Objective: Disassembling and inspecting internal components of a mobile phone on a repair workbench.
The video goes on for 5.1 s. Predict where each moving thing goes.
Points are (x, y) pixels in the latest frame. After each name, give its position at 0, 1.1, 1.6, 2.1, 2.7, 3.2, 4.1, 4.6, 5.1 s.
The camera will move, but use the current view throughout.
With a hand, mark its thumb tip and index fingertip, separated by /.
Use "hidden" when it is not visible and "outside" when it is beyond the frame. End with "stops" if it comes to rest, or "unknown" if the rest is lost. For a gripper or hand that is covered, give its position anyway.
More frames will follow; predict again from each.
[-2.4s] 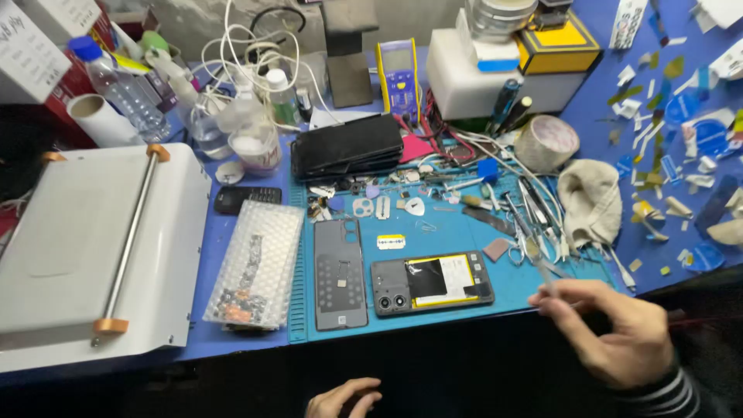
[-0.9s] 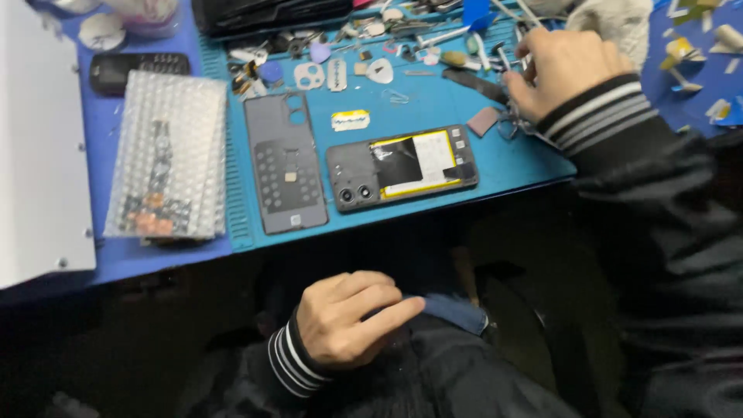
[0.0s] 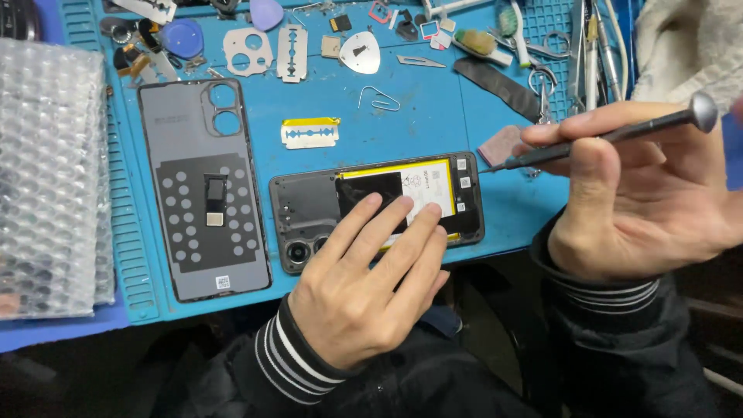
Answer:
black precision screwdriver with silver cap: (604, 139) (541, 138) (519, 162) (524, 159) (523, 149) (536, 145) (542, 162) (546, 132) (557, 137)
left hand: (436, 264)/(437, 229) (510, 193)/(531, 113) (518, 194)/(479, 185) (469, 173)/(468, 176) (473, 158)/(463, 165) (472, 163)/(468, 171) (474, 173)/(469, 179) (473, 148)/(469, 154) (484, 143)/(477, 152)
right hand: (586, 138)/(667, 90) (519, 160)/(589, 130) (524, 179)/(579, 158) (529, 152)/(573, 112) (543, 138)/(569, 96) (575, 131)/(579, 87) (551, 147)/(590, 120) (579, 109)/(597, 67) (551, 131)/(632, 74)

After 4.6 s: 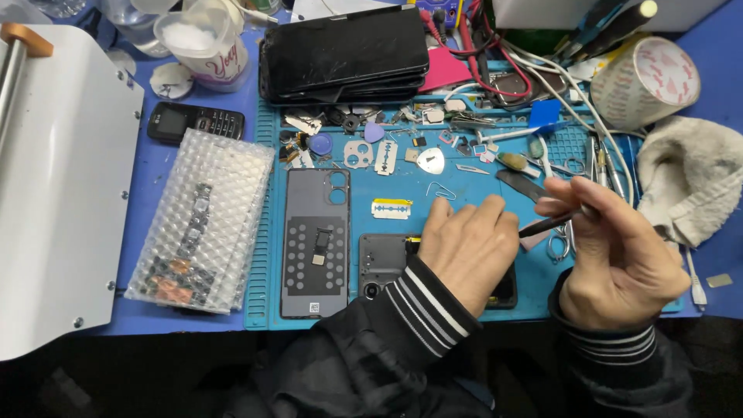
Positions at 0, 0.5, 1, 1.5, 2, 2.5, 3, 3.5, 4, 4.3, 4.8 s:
black precision screwdriver with silver cap: (555, 221) (565, 226) (590, 233) (571, 242) (579, 238) (555, 232) (547, 230) (542, 231) (538, 241) (547, 241) (545, 247)
left hand: (503, 231)/(500, 236) (511, 228)/(505, 235) (497, 241)/(490, 232) (304, 242)/(301, 241) (449, 301)/(445, 253) (484, 296)/(471, 245) (520, 256)/(539, 217) (514, 265)/(498, 247) (493, 249)/(490, 253) (492, 253)/(494, 257) (485, 253)/(490, 257)
right hand: (578, 207)/(585, 181) (561, 222)/(610, 187) (631, 220)/(629, 209) (617, 229)/(603, 209) (586, 223)/(653, 213) (555, 218)/(617, 210) (528, 232)/(583, 214) (552, 218)/(601, 213) (543, 234)/(569, 216) (526, 248)/(567, 207) (556, 238)/(573, 210)

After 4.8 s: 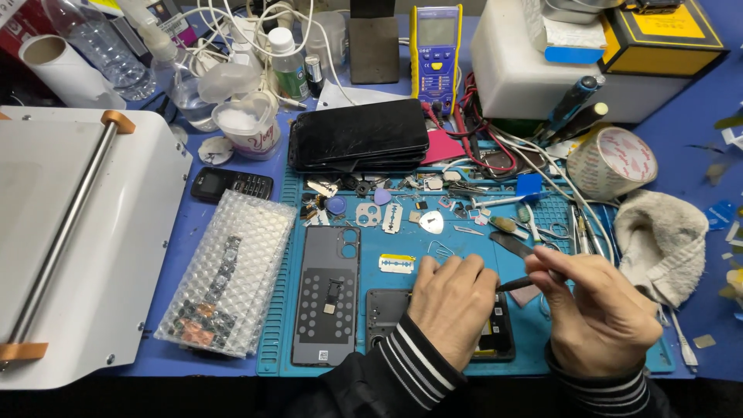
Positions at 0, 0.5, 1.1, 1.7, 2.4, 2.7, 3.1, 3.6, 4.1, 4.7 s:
black precision screwdriver with silver cap: (525, 281) (522, 278) (524, 286) (533, 284) (560, 284) (561, 282) (560, 283) (560, 280) (556, 277) (556, 285)
left hand: (478, 293)/(483, 295) (482, 290)/(485, 287) (483, 288)/(483, 289) (487, 288)/(481, 290) (488, 284)/(480, 285) (486, 283)/(479, 290) (483, 285)/(475, 291) (382, 258)/(388, 246) (311, 274)/(313, 270) (409, 294)/(401, 253)
right hand: (534, 274)/(544, 248) (539, 275)/(539, 238) (514, 286)/(539, 258) (525, 290)/(558, 253) (576, 274)/(621, 259) (575, 271)/(627, 258) (574, 272)/(628, 260) (576, 267)/(634, 257) (581, 259)/(571, 249) (567, 271)/(608, 259)

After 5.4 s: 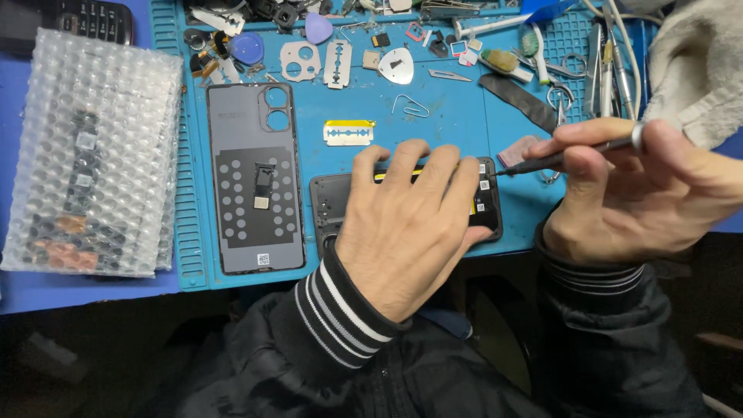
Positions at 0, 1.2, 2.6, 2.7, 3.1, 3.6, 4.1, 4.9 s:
left hand: (485, 230)/(466, 163) (552, 210)/(516, 141) (485, 165)/(482, 182) (492, 166)/(485, 176) (496, 162)/(486, 175) (491, 162)/(487, 181) (489, 169)/(482, 184) (497, 165)/(489, 179)
right hand: (580, 142)/(673, 135) (585, 153)/(647, 138) (603, 152)/(617, 84) (575, 157)/(614, 99) (573, 163)/(606, 112) (592, 135)/(620, 101) (606, 145)/(618, 117) (618, 143)/(657, 96)

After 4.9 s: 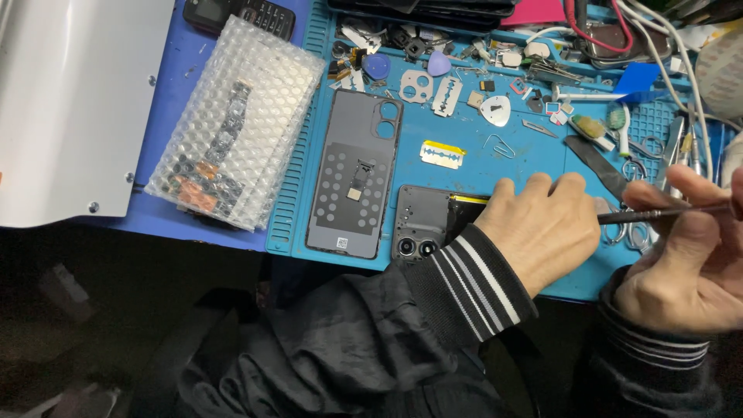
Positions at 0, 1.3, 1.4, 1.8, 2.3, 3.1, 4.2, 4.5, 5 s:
black precision screwdriver with silver cap: (662, 214) (680, 233) (680, 232) (688, 234) (688, 237) (683, 238) (671, 247) (666, 240) (669, 230)
left hand: (578, 206)/(567, 216) (528, 196)/(538, 198) (521, 198)/(527, 212) (595, 210)/(568, 218) (599, 216)/(581, 207) (603, 212)/(578, 224) (461, 230)/(479, 180) (514, 276)/(548, 200) (513, 275)/(538, 221)
right hand: (701, 210)/outside (741, 209)/outside outside outside outside/(729, 206) outside/(735, 202) (723, 228)/outside (701, 228)/outside (706, 214)/outside

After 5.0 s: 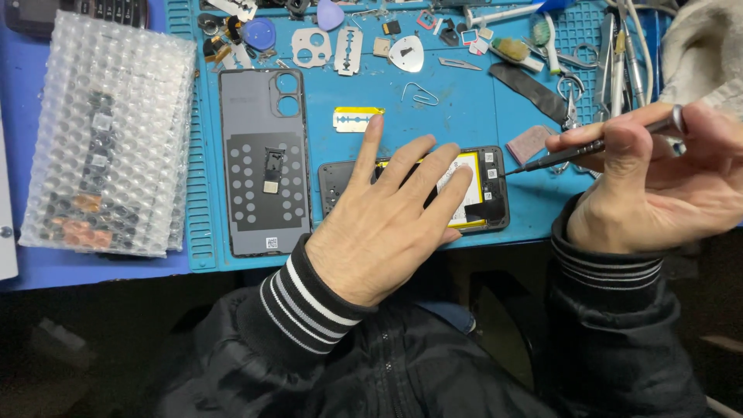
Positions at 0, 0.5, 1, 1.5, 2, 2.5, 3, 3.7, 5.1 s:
black precision screwdriver with silver cap: (592, 147) (594, 151) (574, 158) (578, 160) (583, 158) (575, 168) (574, 163) (570, 167) (620, 149)
left hand: (450, 231)/(460, 168) (555, 186)/(585, 125) (566, 196)/(549, 129) (520, 164)/(508, 162) (516, 170)/(511, 161) (512, 174)/(518, 159) (511, 169)/(501, 164) (517, 164)/(526, 147) (525, 152)/(514, 157)
right hand: (626, 121)/(698, 108) (581, 160)/(661, 137) (591, 141)/(686, 139) (575, 154)/(619, 116) (621, 150)/(622, 110) (577, 157)/(636, 124) (601, 146)/(632, 115) (586, 153)/(631, 128) (677, 109)/(739, 85)

